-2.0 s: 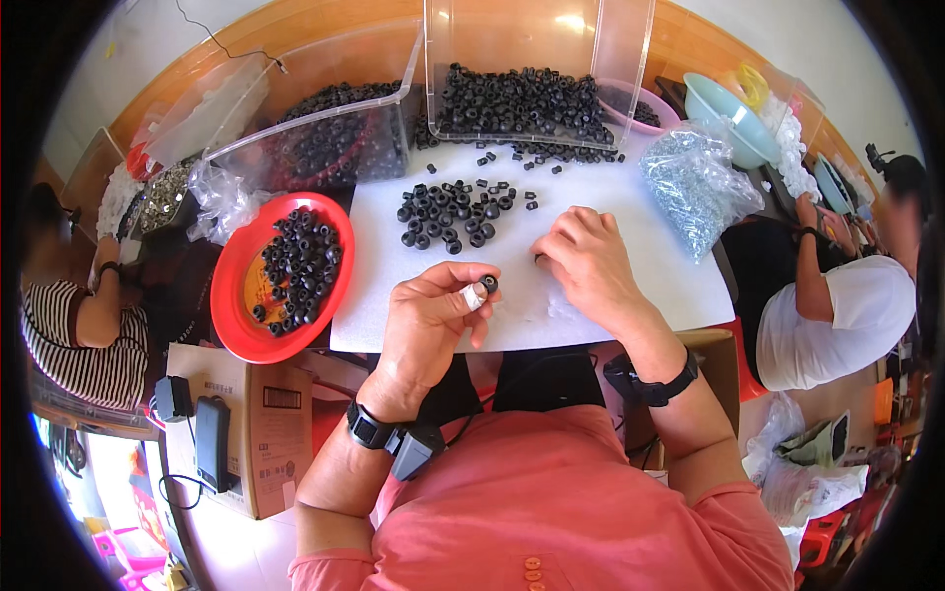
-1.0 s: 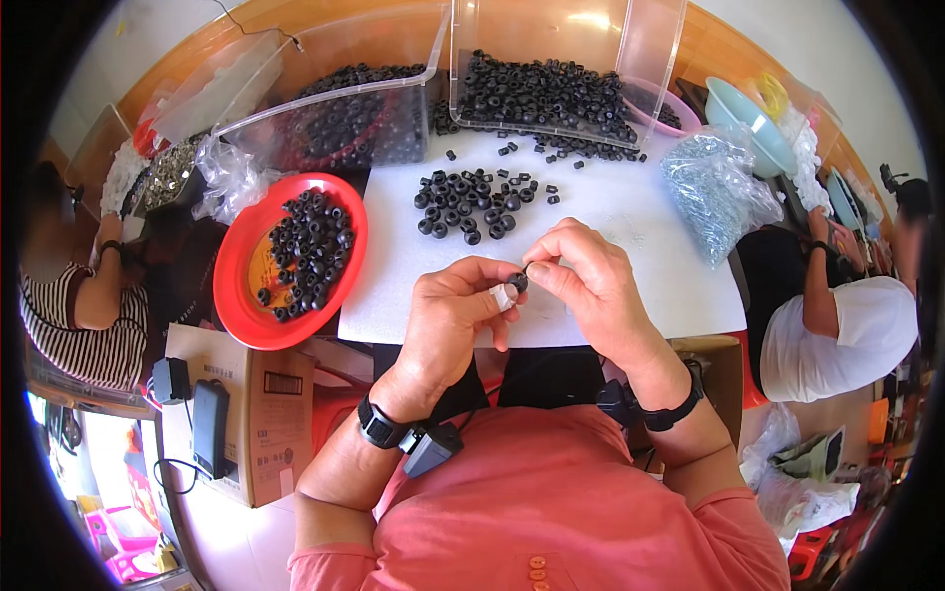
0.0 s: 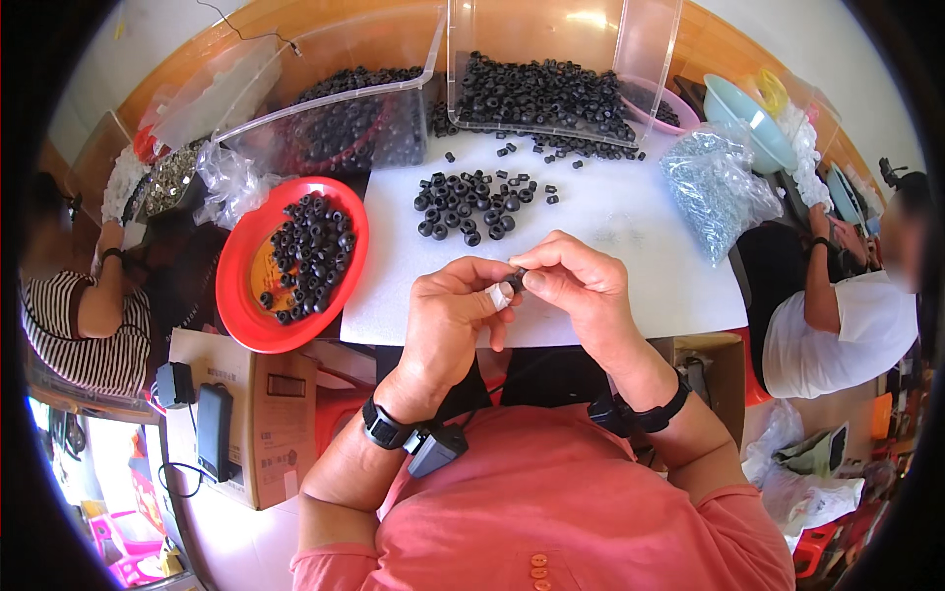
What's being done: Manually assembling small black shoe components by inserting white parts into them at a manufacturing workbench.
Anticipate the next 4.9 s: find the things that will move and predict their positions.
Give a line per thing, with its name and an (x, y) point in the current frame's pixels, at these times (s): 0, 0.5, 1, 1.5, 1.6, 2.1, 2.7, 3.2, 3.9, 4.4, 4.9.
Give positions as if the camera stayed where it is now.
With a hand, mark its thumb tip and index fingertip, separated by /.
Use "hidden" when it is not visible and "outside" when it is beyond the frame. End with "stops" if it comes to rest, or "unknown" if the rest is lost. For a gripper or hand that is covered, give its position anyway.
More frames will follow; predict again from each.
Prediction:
left hand: (507, 283)/(512, 274) (503, 284)/(508, 273) (503, 282)/(507, 274) (501, 282)/(503, 275) (502, 284)/(504, 277) (497, 282)/(501, 274) (497, 279)/(505, 271) (505, 300)/(514, 305) (460, 256)/(467, 222) (550, 252)/(557, 235) (558, 234)/(563, 222)
right hand: (527, 277)/(518, 267) (521, 275)/(516, 269) (528, 285)/(530, 277) (529, 282)/(531, 273) (530, 281)/(531, 274) (522, 280)/(525, 274) (506, 289)/(519, 276) (499, 313)/(520, 295) (629, 248)/(618, 238) (621, 245)/(617, 235) (636, 230)/(641, 224)

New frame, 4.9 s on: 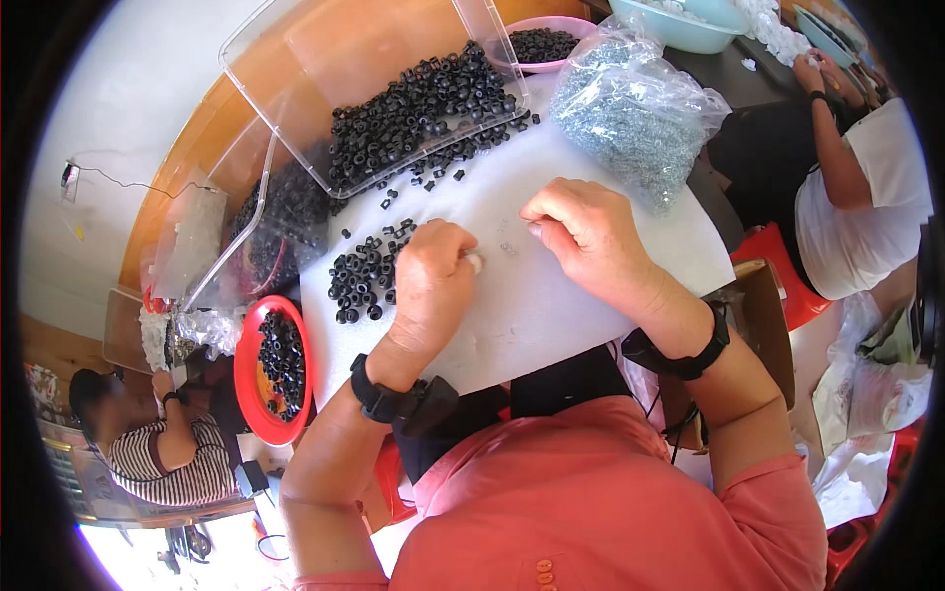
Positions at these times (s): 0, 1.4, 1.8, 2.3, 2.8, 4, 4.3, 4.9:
small metal spring: hidden (514, 257) (474, 311) (487, 292) (491, 289) (471, 315) (469, 321) hidden
left hand: (471, 258)/(471, 244) (504, 266)/(507, 265) (468, 315)/(478, 316) (406, 241)/(409, 233) (407, 254)/(409, 243) (476, 334)/(477, 307) (467, 338)/(474, 311) (461, 333)/(469, 313)
right hand: (543, 221)/(540, 215) (530, 264)/(517, 250) (483, 310)/(477, 304) (489, 288)/(495, 283) (492, 289)/(498, 284) (485, 315)/(477, 308) (485, 317)/(480, 310) (490, 336)/(471, 323)

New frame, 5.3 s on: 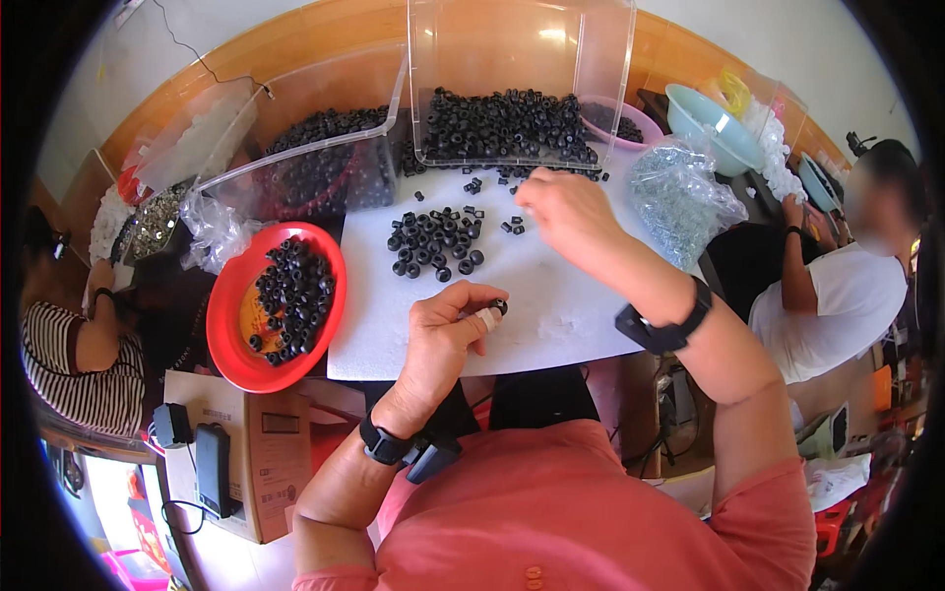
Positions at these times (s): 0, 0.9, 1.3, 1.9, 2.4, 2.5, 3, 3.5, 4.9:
small black plastic plunger: hidden hidden hidden (548, 290) (511, 295) (510, 299) (509, 302) stops
right hand: (533, 213)/(530, 209) (556, 299)/(549, 290) (564, 291)/(556, 285) (552, 295)/(558, 289) (518, 297)/(521, 289) (514, 302)/(519, 295) (521, 306)/(521, 299) stops

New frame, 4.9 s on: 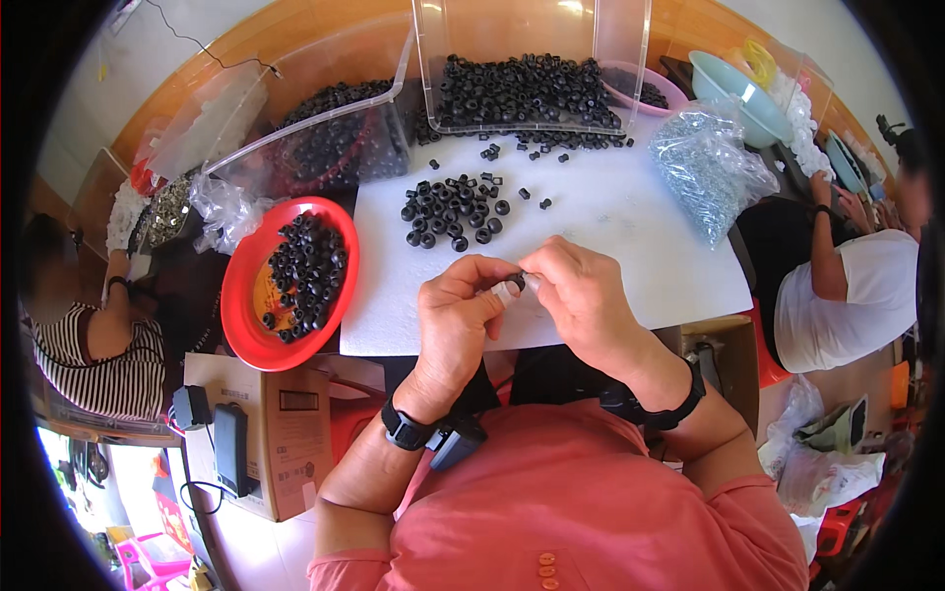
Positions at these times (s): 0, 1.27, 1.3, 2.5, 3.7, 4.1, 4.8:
round black plastic shell: (515, 281) (516, 280) (516, 280) hidden (523, 305) (498, 283) (458, 279)
small black plastic plunger: (523, 275) hidden hidden hidden (542, 283) stops
left hand: (513, 285)/(512, 274) (506, 276)/(511, 267) (507, 276)/(512, 268) (490, 325)/(512, 302) (511, 314)/(525, 296) (496, 292)/(498, 282) (442, 279)/(458, 261)
right hand: (538, 281)/(535, 271) (515, 291)/(525, 273) (514, 290)/(526, 273) (521, 304)/(526, 294) (560, 297)/(560, 293) (566, 294)/(564, 288) (523, 303)/(519, 296)

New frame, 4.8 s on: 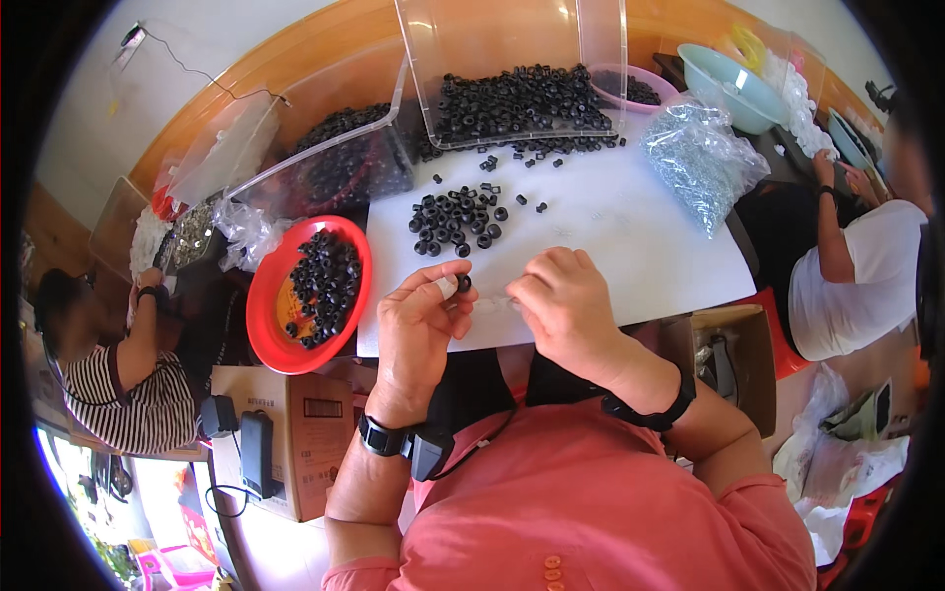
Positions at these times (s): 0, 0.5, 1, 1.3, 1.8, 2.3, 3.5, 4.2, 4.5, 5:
round black plastic shell: (462, 282) (452, 288) (480, 298) (491, 302) (486, 300) (491, 296) (493, 299) (490, 296) (494, 294) (499, 285)
small black plastic plunger: (541, 282) (541, 282) (541, 282) (541, 282) (541, 282) (547, 283) (522, 284) (522, 276) (522, 273) (522, 266)
small metal spring: (509, 301) (502, 293) (493, 284) (494, 293) (489, 297) (494, 293) (496, 296) (492, 295) (495, 293) (500, 282)
left hand: (447, 282)/(462, 266) (444, 289)/(454, 274) (475, 299)/(481, 284) (486, 303)/(490, 289) (481, 300)/(490, 283) (485, 301)/(494, 283) (487, 304)/(496, 287) (484, 303)/(491, 285) (486, 301)/(496, 283) (491, 286)/(501, 274)
right hand: (525, 302)/(520, 295) (510, 305)/(508, 296) (511, 286)/(514, 275) (506, 293)/(511, 285) (563, 259)/(563, 252) (556, 288)/(560, 280) (533, 290)/(537, 284) (540, 281)/(536, 276) (543, 286)/(541, 284) (527, 272)/(533, 263)

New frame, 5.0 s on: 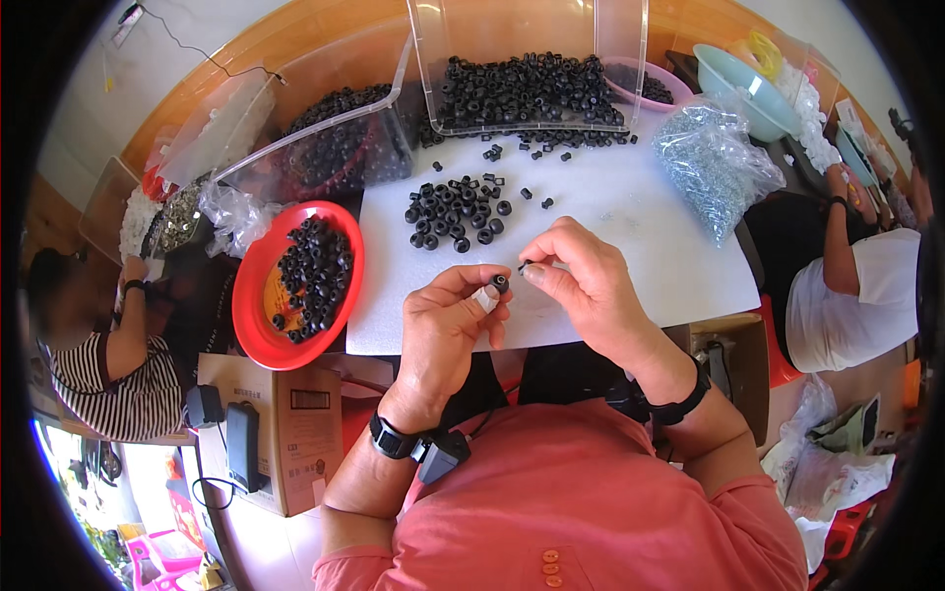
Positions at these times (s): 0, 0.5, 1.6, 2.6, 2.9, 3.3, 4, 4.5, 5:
small black plastic plunger: (526, 266) (503, 281) (504, 282) (498, 277) (502, 282) stops
right hand: (530, 272)/(538, 263) (511, 284)/(511, 276) (510, 283)/(502, 276) (506, 281)/(497, 276) (511, 285)/(507, 279) (512, 287)/(508, 278) (513, 282)/(504, 277) (512, 284)/(509, 281) (513, 296)/(516, 286)

